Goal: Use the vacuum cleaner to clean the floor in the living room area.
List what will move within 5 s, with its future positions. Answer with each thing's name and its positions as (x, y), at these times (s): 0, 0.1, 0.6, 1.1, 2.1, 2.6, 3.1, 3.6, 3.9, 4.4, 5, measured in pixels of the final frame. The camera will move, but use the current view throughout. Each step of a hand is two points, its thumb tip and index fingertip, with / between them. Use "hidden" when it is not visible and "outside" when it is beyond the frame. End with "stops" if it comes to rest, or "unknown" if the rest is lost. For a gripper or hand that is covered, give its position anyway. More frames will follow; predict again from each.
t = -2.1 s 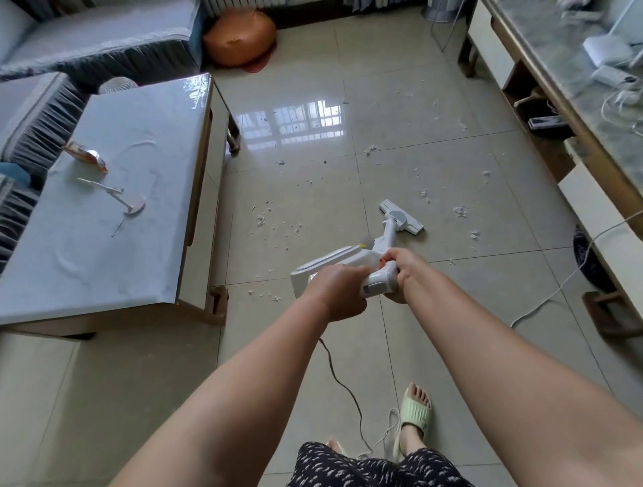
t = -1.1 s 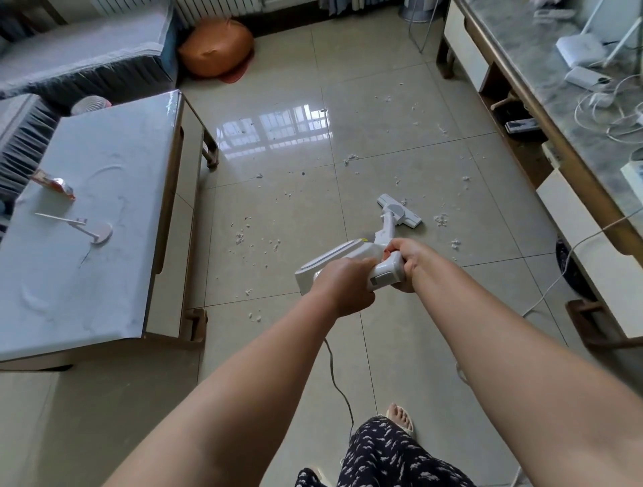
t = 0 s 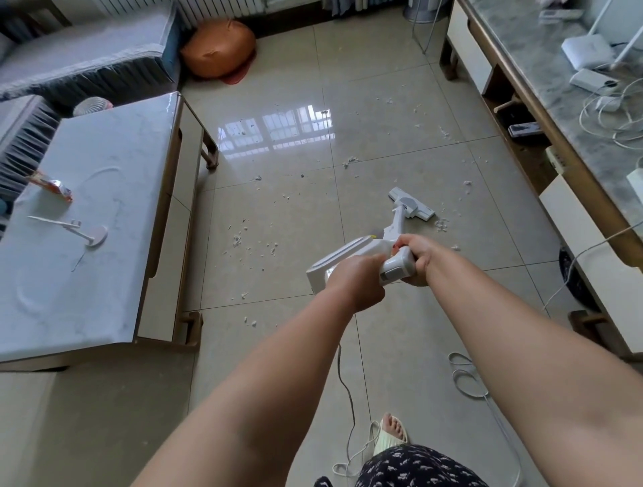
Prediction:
white corded stick vacuum cleaner: (379, 247) (373, 252) (320, 310) (249, 412) (283, 474) (355, 412) (385, 399) (380, 456) (415, 424) (495, 354) (516, 333)
left hand: (378, 281)/(389, 266) (372, 285)/(382, 271) (307, 352)/(318, 339) (227, 468)/(235, 454) outside (338, 477)/(355, 458) (372, 466)/(396, 440) outside outside/(430, 471) (505, 413)/(513, 391) (525, 388)/(537, 362)
right hand: (392, 250)/(395, 249) (382, 253)/(387, 252) (338, 295)/(334, 303) (274, 393)/(277, 407) (313, 461)/(326, 463) (380, 400)/(393, 404) (409, 390)/(420, 392) (408, 443)/(421, 445) (440, 408)/(453, 413) (516, 348)/(528, 349) (532, 325)/(541, 327)

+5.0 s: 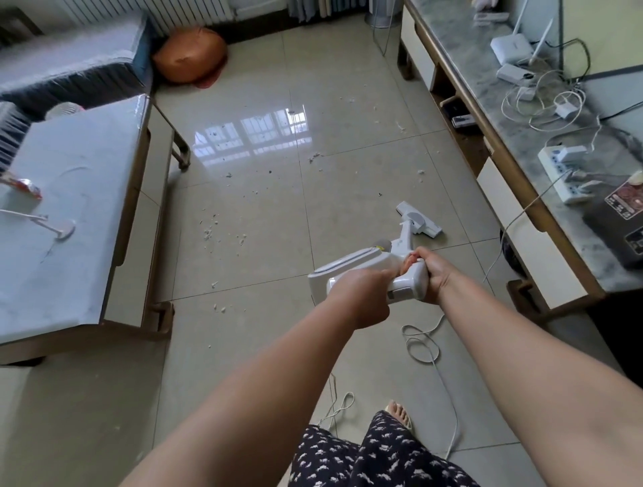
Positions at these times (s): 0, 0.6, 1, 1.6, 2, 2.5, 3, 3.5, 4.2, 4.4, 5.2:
white corded stick vacuum cleaner: (387, 260) (310, 301) (318, 294) (390, 226) (420, 201) (420, 193) (354, 219) (318, 233) (362, 197) (381, 184) (422, 151)
left hand: (383, 295)/(396, 278) (298, 342)/(317, 320) (310, 331)/(326, 306) (389, 254)/(403, 232) (421, 227)/(429, 214) (421, 219)/(435, 204) (351, 245)/(365, 229) (313, 257)/(327, 240) (361, 218)/(378, 197) (380, 203)/(396, 184) (424, 169)/(437, 151)
right hand: (404, 256)/(412, 258) (332, 291)/(339, 294) (339, 285)/(346, 287) (404, 222)/(411, 222) (433, 199)/(442, 198) (440, 185)/(445, 192) (372, 216)/(379, 216) (339, 228)/(346, 228) (381, 196)/(389, 195) (397, 184)/(406, 182) (438, 148)/(445, 151)

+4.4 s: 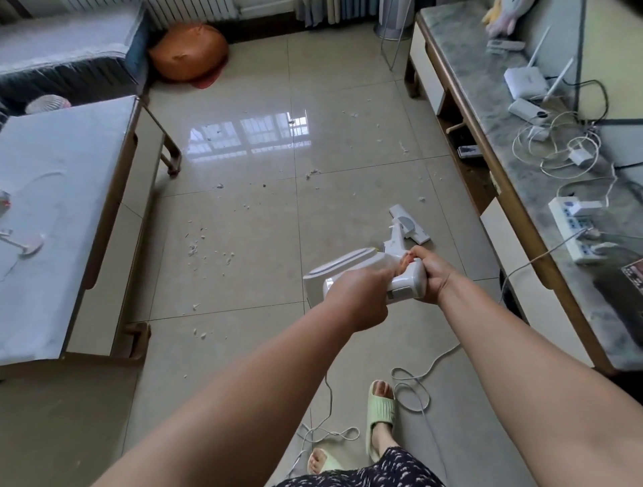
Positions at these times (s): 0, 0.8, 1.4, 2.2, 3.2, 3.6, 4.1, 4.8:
white corded stick vacuum cleaner: (382, 260) (431, 221) (394, 233) (358, 203) (364, 187) (333, 206) (357, 198) (364, 217)
left hand: (380, 292)/(400, 267) (433, 248)/(448, 226) (381, 263)/(397, 252) (341, 223)/(356, 217) (348, 209)/(365, 203) (314, 228)/(331, 225) (340, 218)/(356, 213) (344, 238)/(353, 235)
right hand: (400, 256)/(410, 257) (449, 216)/(456, 219) (412, 234)/(419, 238) (374, 205)/(383, 209) (375, 183)/(386, 192) (348, 209)/(355, 213) (368, 197)/(380, 204) (373, 220)/(380, 223)

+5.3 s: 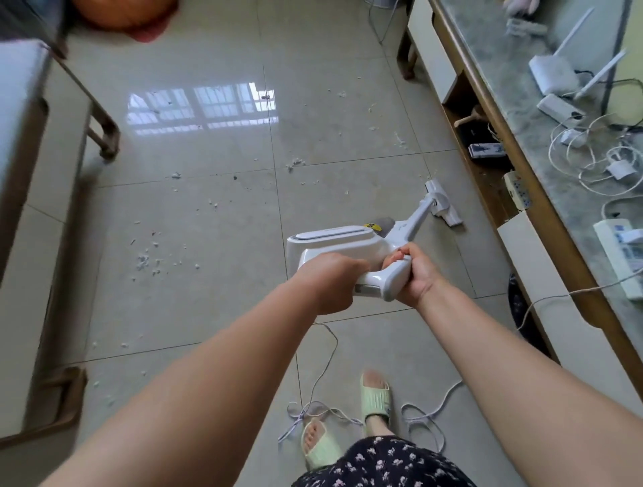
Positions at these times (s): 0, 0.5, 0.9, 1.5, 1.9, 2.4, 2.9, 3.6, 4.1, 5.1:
white corded stick vacuum cleaner: (375, 247) (404, 254) (459, 203) (524, 149) (507, 137) (389, 212) (198, 377) (200, 374) (281, 277) (304, 145)
left hand: (346, 282)/(366, 275) (382, 304)/(407, 289) (441, 242)/(458, 234) (507, 184)/(526, 174) (490, 170)/(510, 162) (383, 266)/(394, 253) (218, 479)/(238, 416) (215, 454)/(219, 424) (302, 333)/(300, 310) (323, 182)/(319, 167)
right hand: (392, 250)/(403, 254) (446, 258)/(440, 256) (497, 207)/(485, 214) (562, 148)/(543, 165) (550, 134)/(531, 151) (415, 208)/(431, 207) (238, 327)/(252, 330) (227, 330)/(242, 332) (287, 250)/(302, 246) (307, 130)/(310, 132)

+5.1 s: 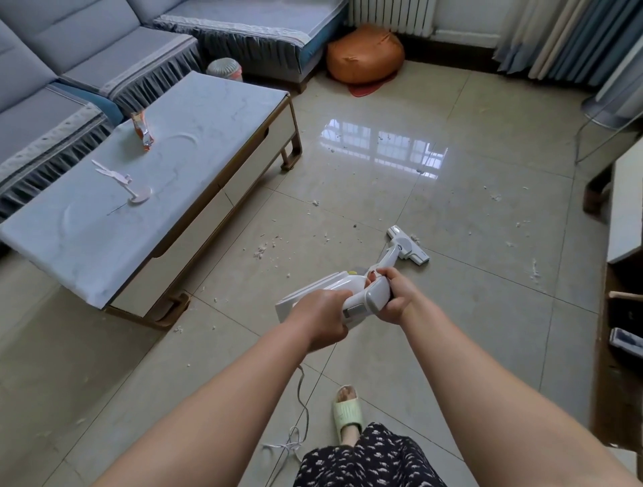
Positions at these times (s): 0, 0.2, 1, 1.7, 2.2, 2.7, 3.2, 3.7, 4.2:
white corded stick vacuum cleaner: (356, 283) (363, 259) (436, 195) (506, 170) (501, 136) (510, 126) (539, 116) (566, 109) (581, 108)
left hand: (347, 318)/(352, 306) (356, 291)/(361, 281) (431, 217)/(436, 209) (509, 189)/(512, 182) (501, 149)/(503, 144) (508, 137)/(513, 133) (540, 128)/(547, 123) (570, 121)/(578, 115) (584, 123)/(590, 118)
right hand: (370, 270)/(369, 274) (378, 251)/(377, 254) (445, 189)/(446, 190) (514, 163)/(511, 169) (512, 134)/(512, 136) (520, 125)/(518, 130) (544, 117)/(538, 124) (571, 111)/(565, 118) (590, 109)/(595, 110)

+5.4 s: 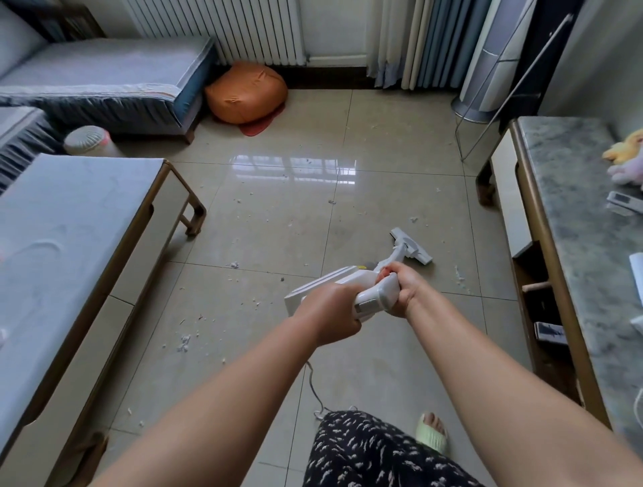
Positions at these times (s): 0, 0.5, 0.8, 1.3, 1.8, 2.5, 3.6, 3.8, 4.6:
white corded stick vacuum cleaner: (365, 278) (407, 367) (448, 433) outside outside outside outside outside (554, 449)
left hand: (358, 313)/(369, 299) (403, 420)/(411, 401) outside/(461, 475) outside outside outside outside outside outside
right hand: (377, 269)/(386, 270) (415, 349)/(428, 356) (454, 407)/(478, 420) outside outside outside outside outside (570, 433)/(580, 438)

